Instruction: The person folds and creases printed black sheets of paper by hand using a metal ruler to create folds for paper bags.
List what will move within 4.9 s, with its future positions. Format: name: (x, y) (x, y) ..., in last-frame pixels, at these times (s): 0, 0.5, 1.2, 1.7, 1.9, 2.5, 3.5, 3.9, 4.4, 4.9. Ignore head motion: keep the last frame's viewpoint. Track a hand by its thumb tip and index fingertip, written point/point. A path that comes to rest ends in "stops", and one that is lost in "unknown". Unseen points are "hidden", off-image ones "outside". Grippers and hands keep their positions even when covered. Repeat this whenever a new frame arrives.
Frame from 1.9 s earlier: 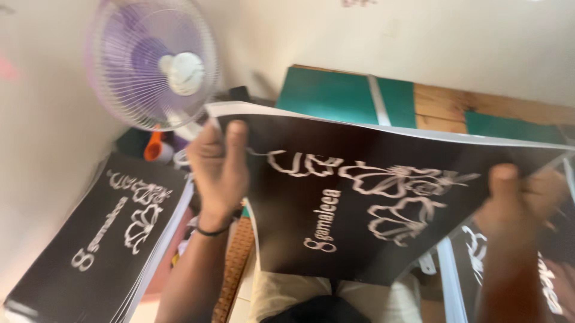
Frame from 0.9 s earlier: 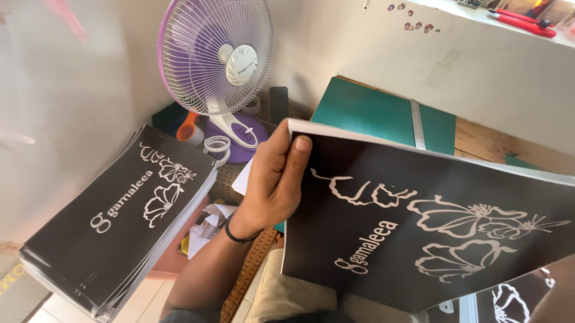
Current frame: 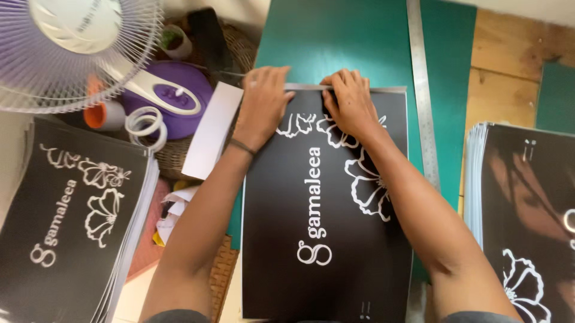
black printed paper bag sheet: (325, 202) (329, 196) (328, 201) (327, 145) (336, 52) (327, 202) (334, 200) (335, 203) (338, 205) (343, 215)
left hand: (291, 95)/(286, 69) (303, 109)/(302, 85) (279, 115)/(249, 84) (260, 109)/(226, 83) (217, 100)/(251, 91) (266, 116)/(260, 98) (303, 95)/(303, 74) (297, 106)/(306, 85) (304, 123)/(298, 97) (287, 133)/(271, 103)
right hand: (322, 97)/(322, 89) (338, 102)/(341, 92) (345, 119)/(359, 108) (354, 50)/(353, 45) (359, 110)/(346, 100) (418, 98)/(432, 74) (317, 97)/(312, 91) (313, 107)/(314, 103) (320, 120)/(320, 108) (380, 124)/(382, 113)

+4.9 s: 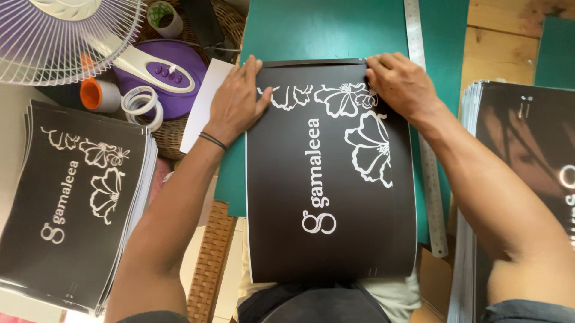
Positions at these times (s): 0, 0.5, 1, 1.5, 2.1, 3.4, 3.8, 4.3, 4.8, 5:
black printed paper bag sheet: (331, 170) (328, 166) (318, 162) (326, 158) (315, 154) (319, 149) (312, 140) (317, 142) (319, 155) (320, 157)
thin white tape backing strip: hidden hidden hidden hidden hidden (333, 39) (318, 33) hidden hidden hidden
left hand: (270, 89)/(251, 56) (267, 86)/(239, 59) (258, 82)/(231, 59) (258, 84)/(229, 58) (259, 85)/(238, 63) (264, 87)/(242, 63) (267, 87)/(242, 63) (266, 87)/(243, 64) (262, 94)/(238, 66) (264, 94)/(239, 65)
right hand: (368, 73)/(371, 61) (359, 64)/(375, 61) (260, 84)/(251, 63) (348, 59)/(347, 51) (269, 88)/(249, 69) (245, 38)/(246, 36) (341, 28)/(338, 29) unknown

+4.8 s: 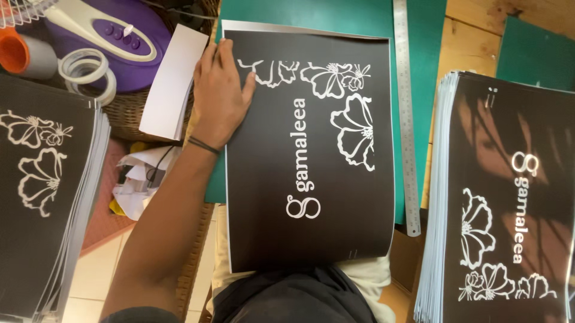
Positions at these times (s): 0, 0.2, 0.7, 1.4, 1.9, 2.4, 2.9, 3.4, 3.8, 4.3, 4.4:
black printed paper bag sheet: (308, 145) (310, 148) (313, 155) (309, 153) (310, 161) (306, 159) (307, 155) (295, 106) (293, 98) (288, 100) (287, 100)
metal ruler: (405, 94) (405, 94) (405, 94) (405, 94) (405, 94) (405, 94) (394, 125) (345, 115) (315, 95) (304, 102) (302, 102)
left hand: (252, 76)/(228, 41) (254, 75)/(230, 40) (252, 69)/(225, 31) (277, 62)/(271, 18) (261, 69)/(230, 21) (297, 173)/(293, 126) (296, 242)/(328, 207) (286, 230)/(310, 165) (312, 60)/outside (312, 18)/outside (311, 20)/outside

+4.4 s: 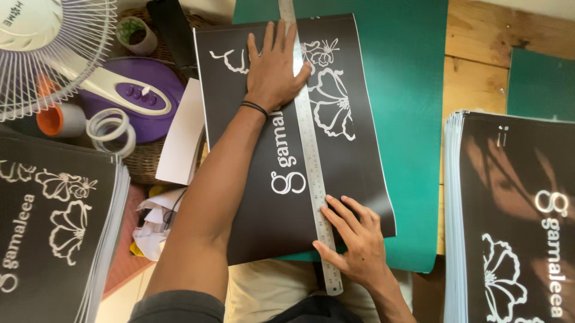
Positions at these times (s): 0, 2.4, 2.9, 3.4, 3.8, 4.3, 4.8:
black printed paper bag sheet: (292, 141) (302, 150) (298, 152) (293, 152) stops
metal ruler: (308, 141) (317, 155) (315, 153) (309, 153) (307, 151) stops
right hand: (315, 242)/(325, 208) (307, 254)/(328, 209) (315, 247)/(329, 210) (316, 246)/(329, 209) (312, 249)/(327, 210) stops

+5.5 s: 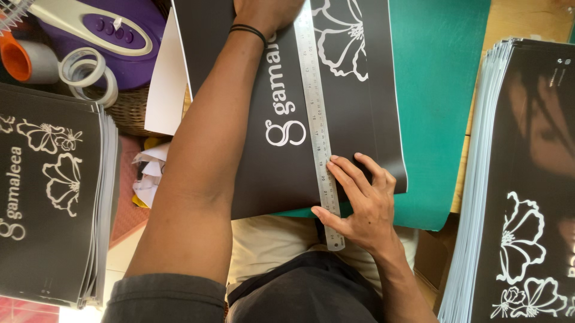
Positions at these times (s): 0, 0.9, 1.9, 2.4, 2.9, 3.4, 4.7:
black printed paper bag sheet: (292, 94) (293, 84) (283, 71) (286, 76) (293, 85) stops
metal ruler: (314, 94) (312, 90) (303, 89) (306, 93) (311, 103) stops
left hand: outside/(287, 17) outside (297, 84)/(290, 64) (302, 89)/(288, 67) (299, 86)/(279, 51) (302, 98)/(284, 53) (305, 95)/(283, 54)
right hand: (311, 209)/(331, 165) (333, 183)/(331, 169) (394, 171)/(416, 151) (335, 194)/(354, 166) (319, 199)/(330, 172) stops

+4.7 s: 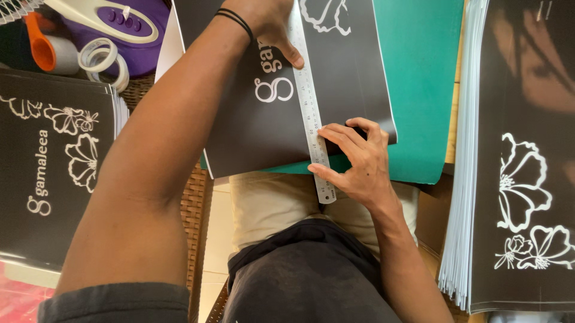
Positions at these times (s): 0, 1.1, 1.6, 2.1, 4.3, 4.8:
black printed paper bag sheet: (283, 54) (276, 62) (279, 62) (273, 58) (268, 51) (263, 49)
metal ruler: (302, 72) (300, 77) (289, 58) (292, 61) (291, 56) (299, 61)
left hand: (294, 70)/(273, 32) (294, 82)/(280, 10) (289, 89)/outside (294, 89)/outside (294, 83)/outside (298, 78)/outside
right hand: (309, 167)/(322, 132) (447, 103)/(357, 91) outside outside unknown

